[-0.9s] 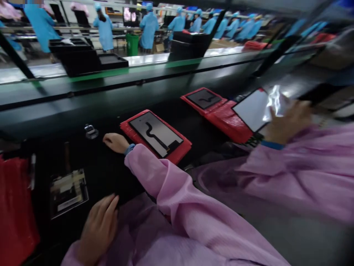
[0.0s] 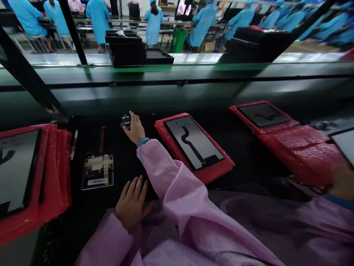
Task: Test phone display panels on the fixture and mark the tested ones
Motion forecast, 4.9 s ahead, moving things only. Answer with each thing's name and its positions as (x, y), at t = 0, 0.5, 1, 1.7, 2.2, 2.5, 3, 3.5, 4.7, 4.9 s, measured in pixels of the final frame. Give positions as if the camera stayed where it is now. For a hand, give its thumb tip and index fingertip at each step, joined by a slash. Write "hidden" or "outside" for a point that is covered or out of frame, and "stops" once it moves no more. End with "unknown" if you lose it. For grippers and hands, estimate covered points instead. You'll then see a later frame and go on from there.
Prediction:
display panel with black flex cable: (194, 142) (194, 142) (188, 146) (141, 159) (143, 158) (143, 158) stops
red bubble-wrap sleeve: (195, 146) (195, 146) (190, 150) (140, 165) (142, 163) stops
orange test fixture ribbon cable: (102, 140) (102, 140) (102, 140) (102, 140) (102, 140) (102, 140) (102, 140) hidden (114, 135) (117, 138)
left hand: (153, 198)/(147, 181) (150, 196)/(148, 181) (170, 168)/(170, 165) (137, 175)/(131, 171) (132, 173)/(126, 163) (133, 177)/(120, 162) (115, 170)/(117, 163) (104, 142)/(101, 129) (117, 132)/(119, 137) (118, 134)/(120, 141)
right hand: (125, 127)/(128, 111) (174, 166)/(174, 155) (184, 181)/(179, 179) (169, 178)/(169, 168) (264, 116)/(301, 98) (146, 128)/(141, 125) (134, 133)/(130, 133) (136, 140)/(134, 135) (129, 158)/(128, 135) (126, 150)/(123, 144)

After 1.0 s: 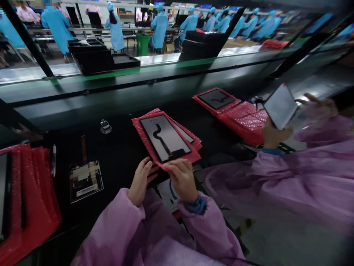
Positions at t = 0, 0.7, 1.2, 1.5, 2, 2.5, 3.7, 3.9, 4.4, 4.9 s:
display panel with black flex cable: (165, 138) (127, 160) (128, 159) (129, 159) stops
red bubble-wrap sleeve: (166, 141) (127, 166) (129, 164) stops
orange test fixture ribbon cable: (84, 149) (84, 149) (84, 149) (84, 149) (84, 149) hidden (96, 143) (99, 145) hidden hidden
left hand: (152, 160)/(153, 158) (125, 175)/(120, 174) (120, 175)/(114, 168) (122, 179)/(108, 168) (102, 176)/(103, 168) (87, 153)/(82, 140) (98, 139)/(101, 145) (100, 142)/(103, 147) (104, 152)/(104, 158) (106, 159)/(106, 166)
right hand: (167, 168)/(162, 168) (155, 170)/(153, 162) (207, 102)/(226, 86) (125, 130)/(120, 128) (116, 138)/(113, 138) (119, 144)/(116, 140) (115, 162)/(110, 140) (111, 154)/(107, 150) (109, 156)/(117, 164) (111, 159)/(116, 163)

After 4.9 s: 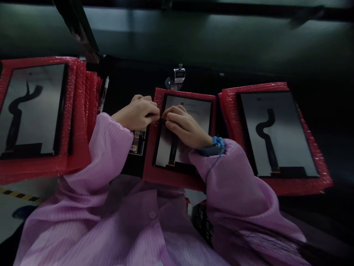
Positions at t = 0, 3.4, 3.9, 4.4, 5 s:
display panel with black flex cable: (184, 134) hidden (175, 116) (178, 126) (186, 133)

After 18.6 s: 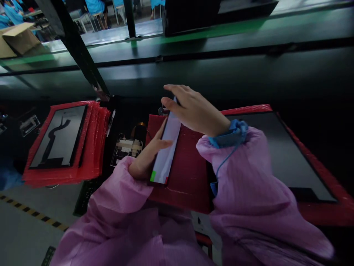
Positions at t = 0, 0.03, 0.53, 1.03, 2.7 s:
display panel with black flex cable: (167, 144) (168, 144) (185, 143) (184, 143) (205, 152)
left hand: (181, 140)/(181, 123) (181, 140)/(181, 123) (131, 166)/(134, 159) (139, 168)/(139, 158) (149, 185)/(151, 171)
right hand: (162, 101)/(157, 91) (165, 101)/(161, 90) (185, 104)/(180, 94) (185, 104)/(178, 96) (208, 114)/(207, 106)

